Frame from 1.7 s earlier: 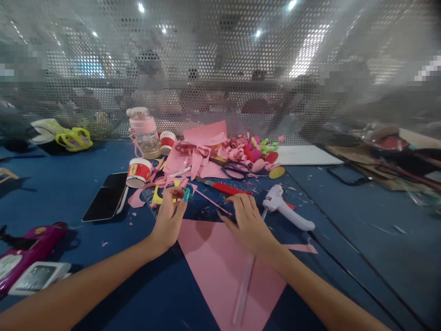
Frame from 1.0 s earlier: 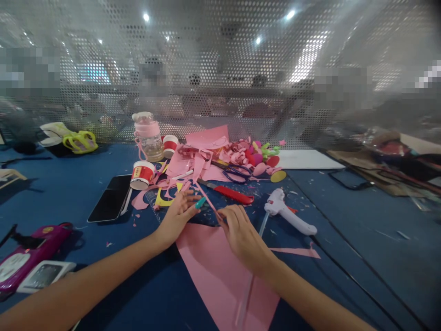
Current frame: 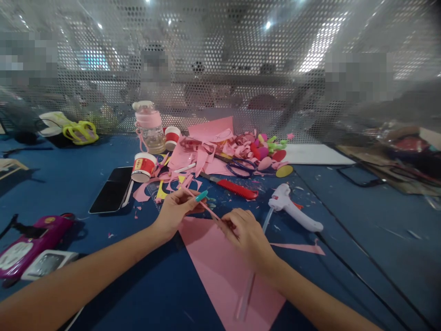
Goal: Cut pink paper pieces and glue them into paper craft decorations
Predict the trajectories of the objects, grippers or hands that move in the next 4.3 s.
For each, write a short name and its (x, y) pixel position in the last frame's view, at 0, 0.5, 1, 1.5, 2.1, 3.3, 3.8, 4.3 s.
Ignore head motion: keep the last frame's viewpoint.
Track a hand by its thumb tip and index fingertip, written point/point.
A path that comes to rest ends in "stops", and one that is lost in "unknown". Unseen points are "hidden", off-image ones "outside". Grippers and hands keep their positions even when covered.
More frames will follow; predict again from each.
thin pink paper strip: (205, 206) (204, 206) (198, 210) (199, 209) (197, 202) (193, 196) (192, 193) (193, 186)
blue-handled scissors: (235, 165) (235, 165) (235, 165) (235, 165) (235, 165) (231, 161) (242, 157) (249, 166)
left hand: (201, 197)/(200, 195) (204, 201)/(202, 198) (211, 216)/(207, 207) (211, 215)/(206, 205) (200, 195)/(198, 190) (196, 197)/(199, 186) (196, 197)/(201, 187) (195, 193)/(198, 188)
right hand: (218, 219)/(222, 226) (219, 219)/(223, 228) (214, 221)/(218, 231) (212, 223)/(219, 234) (233, 204)/(236, 229) (232, 166)/(233, 160) (238, 158)/(245, 161) (245, 162)/(240, 183)

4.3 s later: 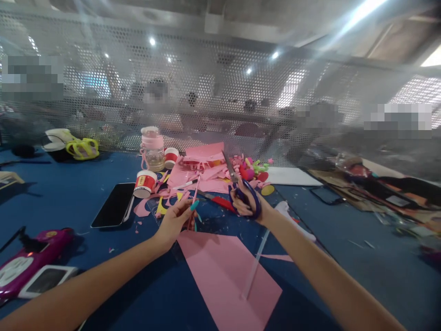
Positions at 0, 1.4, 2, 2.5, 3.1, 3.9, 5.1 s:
thin pink paper strip: (194, 200) (206, 190) (208, 192) (207, 193) (209, 195) (210, 193) (210, 191)
blue-handled scissors: (239, 185) (246, 209) (241, 211) stops
left hand: (197, 207)/(198, 203) (202, 196)/(208, 194) (199, 196)/(205, 196) (204, 197)/(207, 194) (204, 200)/(205, 211) (205, 195)/(211, 195) (205, 196)/(210, 196)
right hand: (236, 182)/(232, 199) (228, 206)/(237, 224) (224, 206)/(230, 223) (222, 208)/(229, 224) (220, 210)/(229, 228) (229, 203)/(234, 227) (233, 210)/(229, 224)

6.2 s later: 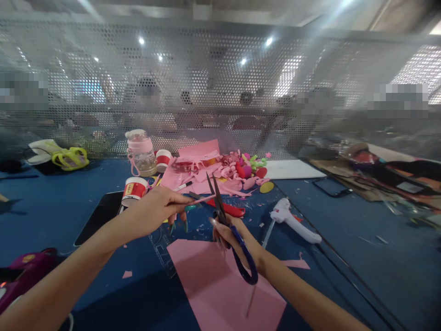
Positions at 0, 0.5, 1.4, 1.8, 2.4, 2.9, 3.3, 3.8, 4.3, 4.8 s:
thin pink paper strip: (195, 201) (196, 204) (198, 202) (194, 198) (193, 200) (195, 202) (199, 213) (199, 217) (199, 218) (194, 208)
blue-handled scissors: (226, 223) (226, 223) (229, 224) (233, 221) (241, 216) (247, 216) (251, 213) (247, 219) (245, 221) (243, 215)
left hand: (189, 207)/(194, 214) (188, 210)/(192, 219) (187, 206)/(198, 207) (189, 202)/(198, 200) (193, 205)/(200, 204) (194, 208)/(195, 213) (193, 220)/(196, 224) (189, 223)/(195, 229) (190, 226)/(197, 232) (189, 213)/(193, 218)

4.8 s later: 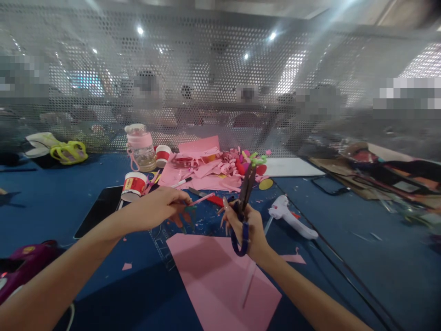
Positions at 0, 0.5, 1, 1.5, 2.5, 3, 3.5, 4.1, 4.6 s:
thin pink paper strip: (194, 203) (182, 206) (184, 195) (183, 193) (173, 185) (186, 205) (190, 204) stops
blue-handled scissors: (243, 211) (224, 214) (226, 200) (225, 199) (234, 202) stops
white hot glue gun: (285, 213) (285, 213) (285, 213) (285, 213) (285, 213) (283, 213) (267, 208) (248, 202) (243, 204)
left hand: (188, 207)/(192, 213) (192, 205)/(197, 208) (192, 196)/(188, 198) (189, 186)/(184, 188) (174, 184)/(173, 183) (189, 200)/(195, 198) (155, 209)/(149, 203) (174, 222)/(174, 223) (190, 216)/(191, 208)
right hand: (222, 201)/(226, 210) (221, 218)/(225, 214) (225, 204)/(231, 200) (226, 203)/(231, 198) (226, 203)/(231, 195) (268, 215)/(283, 202) unknown

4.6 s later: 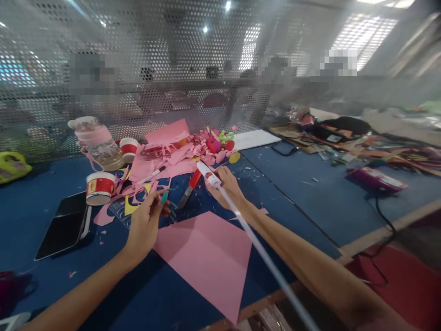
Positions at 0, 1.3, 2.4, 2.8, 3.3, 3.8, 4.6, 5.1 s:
white hot glue gun: (211, 177) (208, 181) (204, 182) (205, 182) (198, 198) (197, 200) (197, 200) (205, 190)
small pink paper cutout: hidden (150, 199) (158, 204) stops
left hand: (162, 201)/(165, 193) (157, 199)/(157, 193) (163, 206)/(159, 199) (160, 204)/(163, 196) (163, 207)/(162, 201) stops
right hand: (208, 183)/(210, 178) (207, 189)/(202, 196) (204, 188)/(200, 194) (204, 187)/(200, 194) (193, 208)/(195, 215) (191, 210)/(194, 217) (191, 210)/(194, 217) (200, 199)/(202, 205)

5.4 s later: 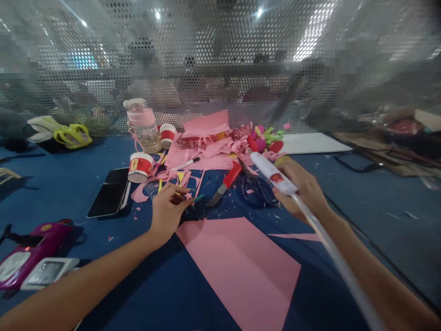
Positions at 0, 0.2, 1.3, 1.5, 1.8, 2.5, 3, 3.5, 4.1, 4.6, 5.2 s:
thin pink paper strip: (200, 185) (200, 185) (200, 185) (200, 185) (191, 186) (204, 160) (203, 201) (203, 202) (200, 203) stops
white hot glue gun: (275, 175) (277, 175) (275, 192) stops
right hand: (272, 184)/(270, 178) (286, 185)/(288, 175) (216, 192)/(217, 191) (203, 191)/(199, 179) (201, 184)/(203, 178) (213, 161)/(209, 163) (213, 210)/(213, 219) (209, 214)/(213, 220) (206, 214)/(211, 222) (206, 215)/(211, 222) (204, 217)/(212, 223)

